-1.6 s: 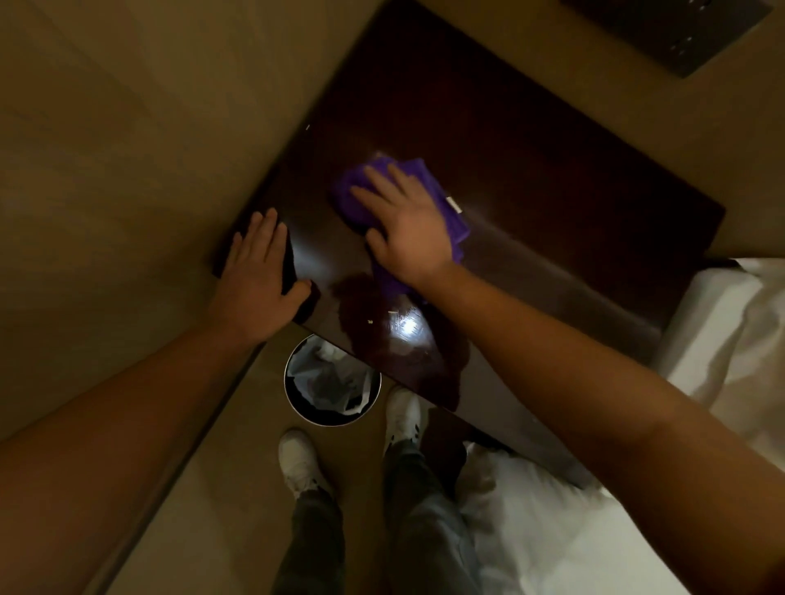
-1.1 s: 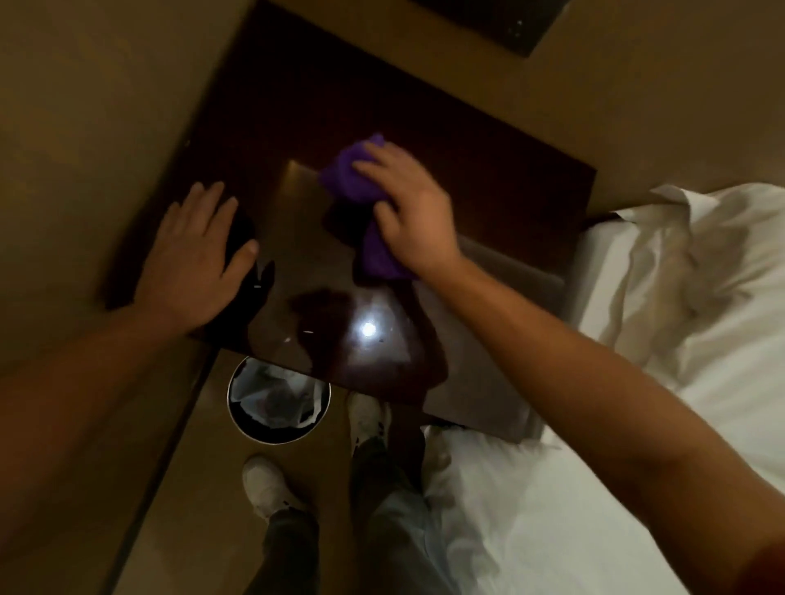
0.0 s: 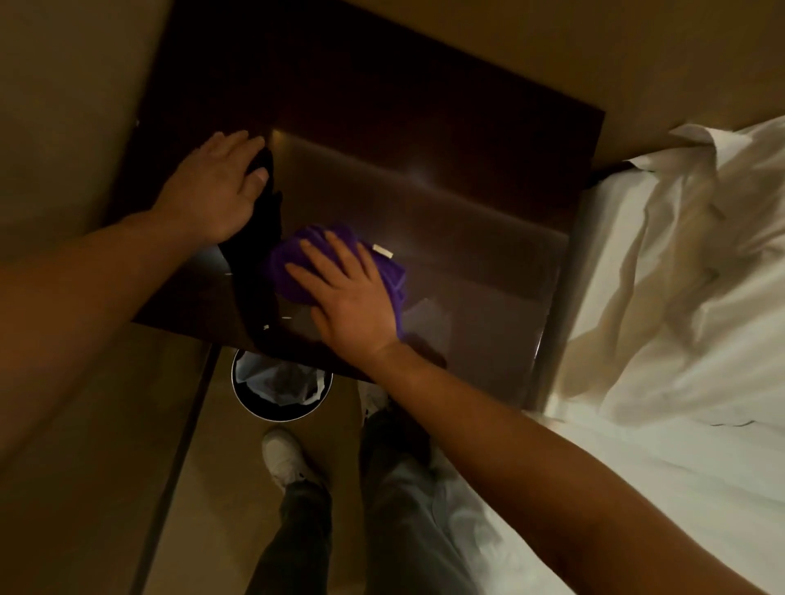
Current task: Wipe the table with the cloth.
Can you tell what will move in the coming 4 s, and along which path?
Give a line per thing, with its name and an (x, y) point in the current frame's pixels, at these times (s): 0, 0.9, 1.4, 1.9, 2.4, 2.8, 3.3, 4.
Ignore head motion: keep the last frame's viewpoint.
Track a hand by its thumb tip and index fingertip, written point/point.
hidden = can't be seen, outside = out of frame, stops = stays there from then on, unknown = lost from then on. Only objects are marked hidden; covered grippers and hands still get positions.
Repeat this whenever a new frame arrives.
purple cloth: (337, 276) (366, 297) (243, 361) (279, 147) (212, 210) (228, 322) (205, 408) (399, 257)
left hand: (260, 170)/(254, 138) (144, 299)/(136, 253) (136, 302)/(137, 248) (150, 297)/(139, 250) (132, 305)/(139, 252) (124, 301)/(140, 255) (141, 289)/(138, 255) (374, 236)/(368, 262)
right hand: (317, 308)/(295, 264) (348, 307)/(361, 260) (248, 391)/(220, 357) (295, 168)/(300, 103) (215, 250)/(184, 203) (226, 358)/(192, 321) (236, 427)/(194, 400) (411, 275)/(418, 213)

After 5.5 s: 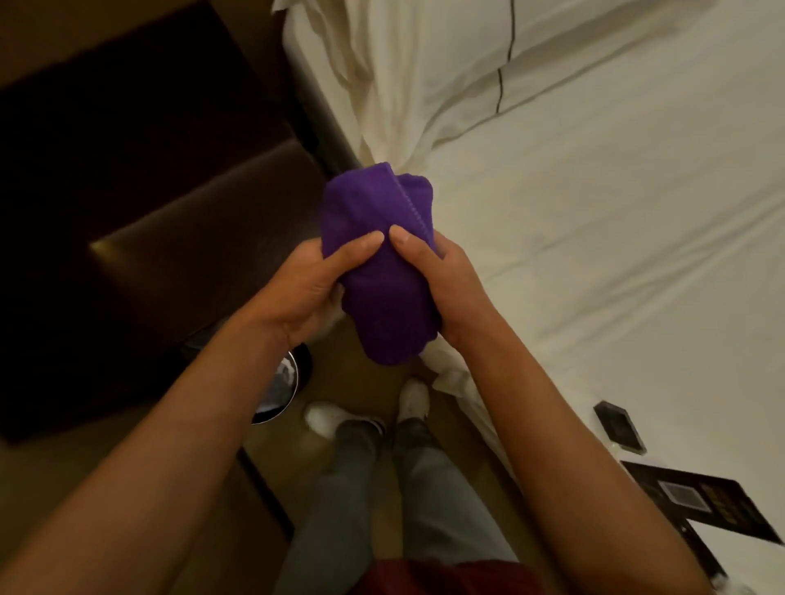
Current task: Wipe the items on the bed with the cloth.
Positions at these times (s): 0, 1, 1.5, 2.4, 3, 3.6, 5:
purple cloth: (383, 258) (735, 510) (742, 568) outside outside (770, 547) outside
small clear acrylic sign block: (619, 427) (619, 427) (630, 440) (707, 473) outside (749, 484) (754, 460)
left hand: (377, 242)/(388, 233) (650, 399)/(651, 394) (626, 439)/(632, 428) outside outside (782, 461)/(758, 472) outside/(771, 450)
right hand: (392, 227)/(381, 224) (739, 518)/(726, 490) (742, 572)/(740, 552) outside outside (759, 552)/outside outside

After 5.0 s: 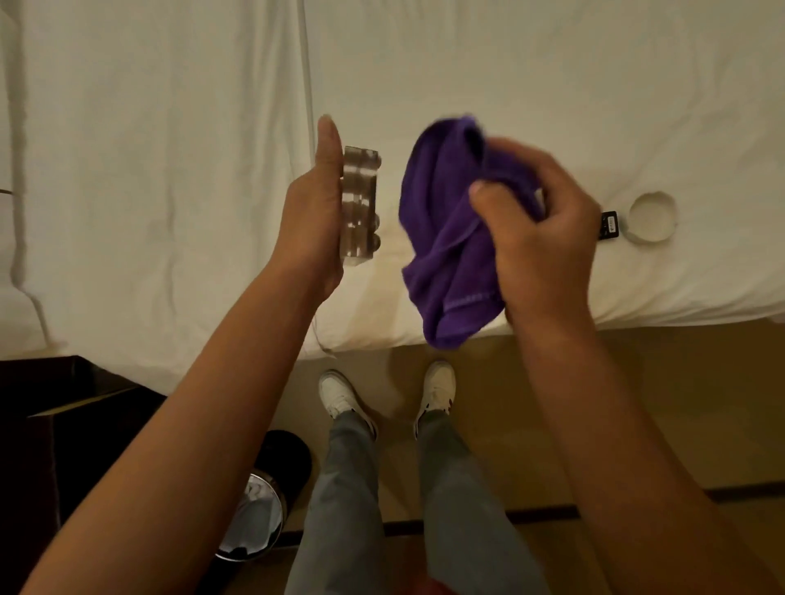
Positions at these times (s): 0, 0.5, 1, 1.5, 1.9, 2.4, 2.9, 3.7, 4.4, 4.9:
purple cloth: (460, 227) (413, 218) (432, 309) (527, 279) (542, 289) (549, 290) (585, 253) (531, 116) (498, 149) (625, 110)
small clear acrylic sign block: (359, 205) (372, 196) (364, 189) (395, 244) (407, 256) (408, 254) hidden hidden (454, 219) (454, 219)
black WiFi QR code sign: (509, 202) (509, 202) (509, 202) (509, 202) (509, 202) (509, 202) (533, 196) (528, 135) (507, 28) outside
left hand: (337, 124)/(379, 167) (354, 125)/(358, 160) (343, 148)/(374, 175) (399, 244)/(399, 228) (405, 254)/(408, 242) (422, 259)/(410, 230) (492, 187)/(496, 201) (487, 84)/(546, 112) (439, 2)/(497, 34) (534, 19)/(536, 16)
right hand: (478, 185)/(487, 144) (407, 202)/(418, 164) (444, 277)/(453, 240) (545, 247)/(551, 221) (559, 258)/(565, 233) (566, 261)/(571, 237) (618, 225)/(628, 198) (512, 116)/(558, 77) (476, 169)/(499, 119) (662, 49)/(653, 39)

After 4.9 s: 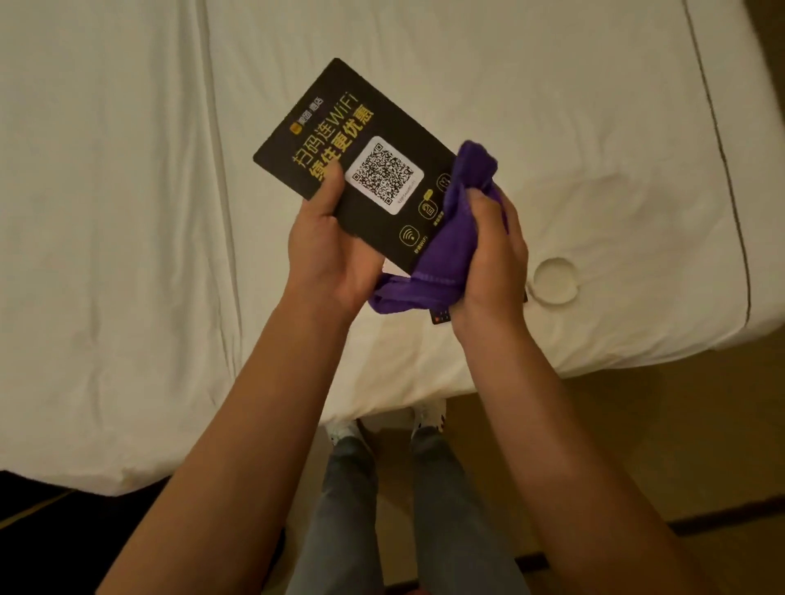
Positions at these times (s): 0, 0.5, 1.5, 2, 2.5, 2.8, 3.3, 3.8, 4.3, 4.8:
purple cloth: (451, 239) (419, 336) (413, 297) (387, 246) (464, 350) (458, 333) (467, 340) (481, 313) (477, 316) (493, 290)
black WiFi QR code sign: (365, 168) (349, 166) hidden hidden (332, 205) (349, 200) (371, 267) (393, 299) (396, 304) (383, 307)
left hand: (354, 176)/(370, 161) (313, 169)/(346, 157) unknown
right hand: (464, 195)/(465, 179) (434, 292)/(437, 267) (402, 288)/(415, 223) (376, 255)/(381, 199) (432, 330)/(416, 318) (428, 271)/(419, 242) (428, 293)/(420, 282) (460, 261)/(451, 256) (456, 262)/(451, 243) (493, 231)/(481, 234)

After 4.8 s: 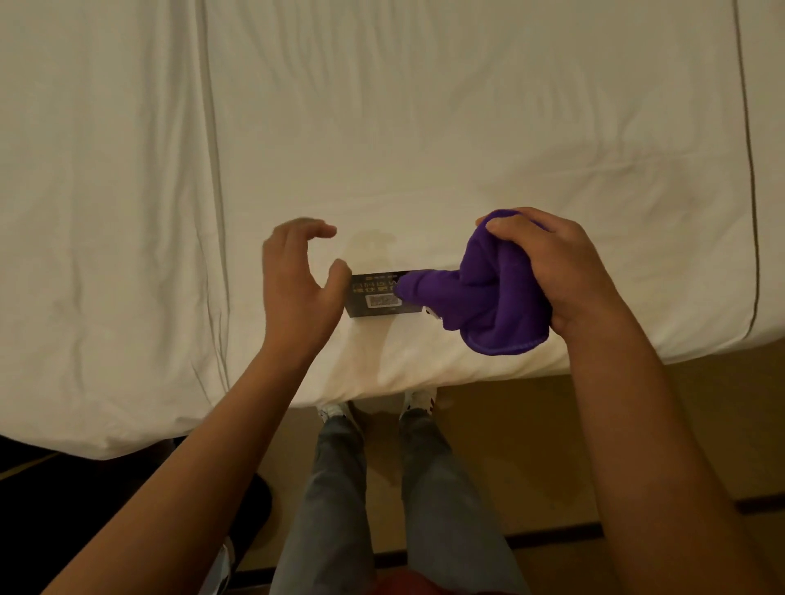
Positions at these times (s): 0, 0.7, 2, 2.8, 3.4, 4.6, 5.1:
purple cloth: (488, 288) (565, 287) (660, 260) (603, 219) (704, 109) (561, 175) (599, 339)
black remote control: hidden hidden (471, 289) (552, 159) (552, 222) (501, 215) (479, 230)
left hand: (334, 262)/(330, 235) (522, 239)/(526, 234) (497, 294)/(492, 266) (558, 155)/(592, 150) (562, 193)/(587, 192) (521, 173)/(559, 168) (428, 172)/(474, 170)
right hand: (494, 225)/(481, 227) (639, 227)/(630, 212) (674, 239)/(688, 215) (593, 245)/(613, 188) (690, 135)/(732, 72) (563, 203)/(569, 147) (600, 327)/(597, 298)

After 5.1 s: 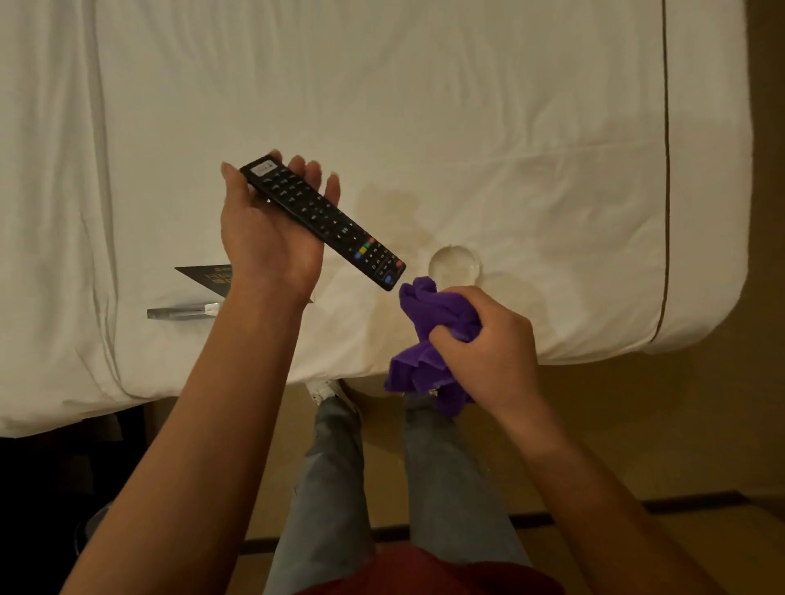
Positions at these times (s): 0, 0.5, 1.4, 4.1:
purple cloth: (432, 341) (433, 326) (473, 311) (464, 254)
black remote control: (324, 222) (386, 253) (367, 293) (356, 289)
round white ashtray: (454, 267) (454, 267) (454, 267) (431, 183)
left hand: (231, 160)/(289, 159) (325, 248)/(358, 256) (331, 300)/(342, 331) (396, 146)/(429, 138)
right hand: (435, 329)/(433, 299) (430, 289)/(426, 277) (473, 281)/(472, 272) (458, 233)/(467, 213)

